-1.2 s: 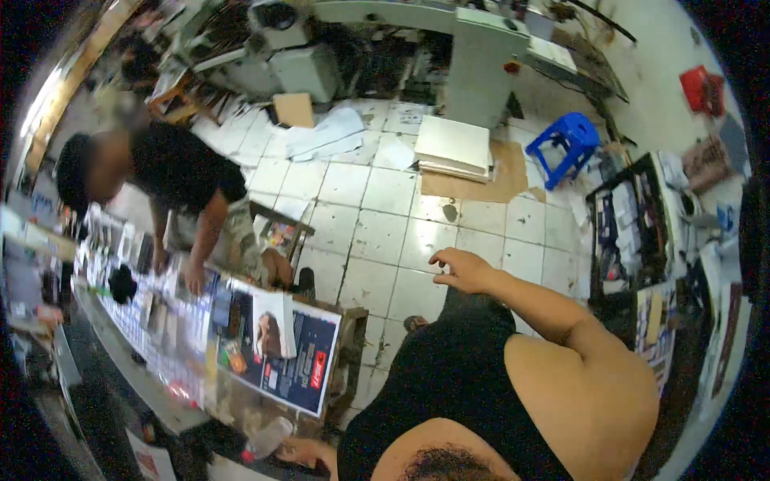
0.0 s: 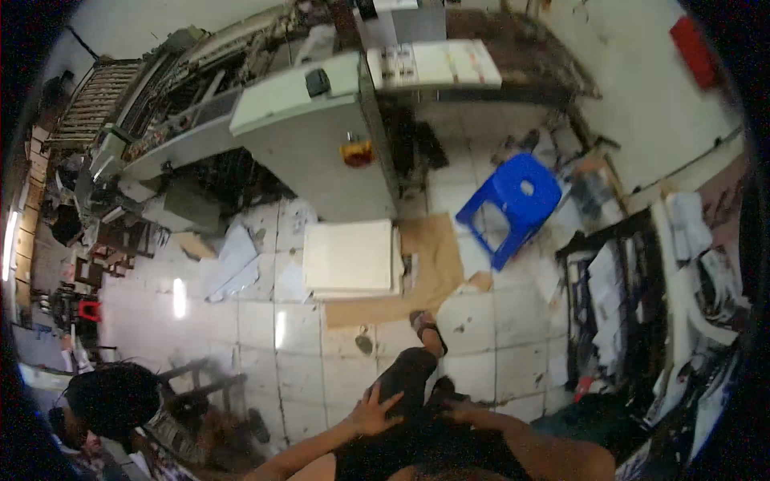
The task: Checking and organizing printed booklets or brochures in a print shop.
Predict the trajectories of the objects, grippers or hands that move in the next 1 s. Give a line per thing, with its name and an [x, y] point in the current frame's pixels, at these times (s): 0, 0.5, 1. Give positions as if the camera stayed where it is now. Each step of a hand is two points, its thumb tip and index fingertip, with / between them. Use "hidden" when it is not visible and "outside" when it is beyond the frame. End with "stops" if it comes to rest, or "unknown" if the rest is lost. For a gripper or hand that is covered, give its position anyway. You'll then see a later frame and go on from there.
blue plastic stool: [511, 207] [522, 214] [534, 194]
left hand: [403, 413]/[404, 383] [441, 325]/[444, 318] [431, 295]/[427, 298]
right hand: [438, 405]/[439, 390] [557, 216]/[561, 208] [563, 182]/[560, 171]

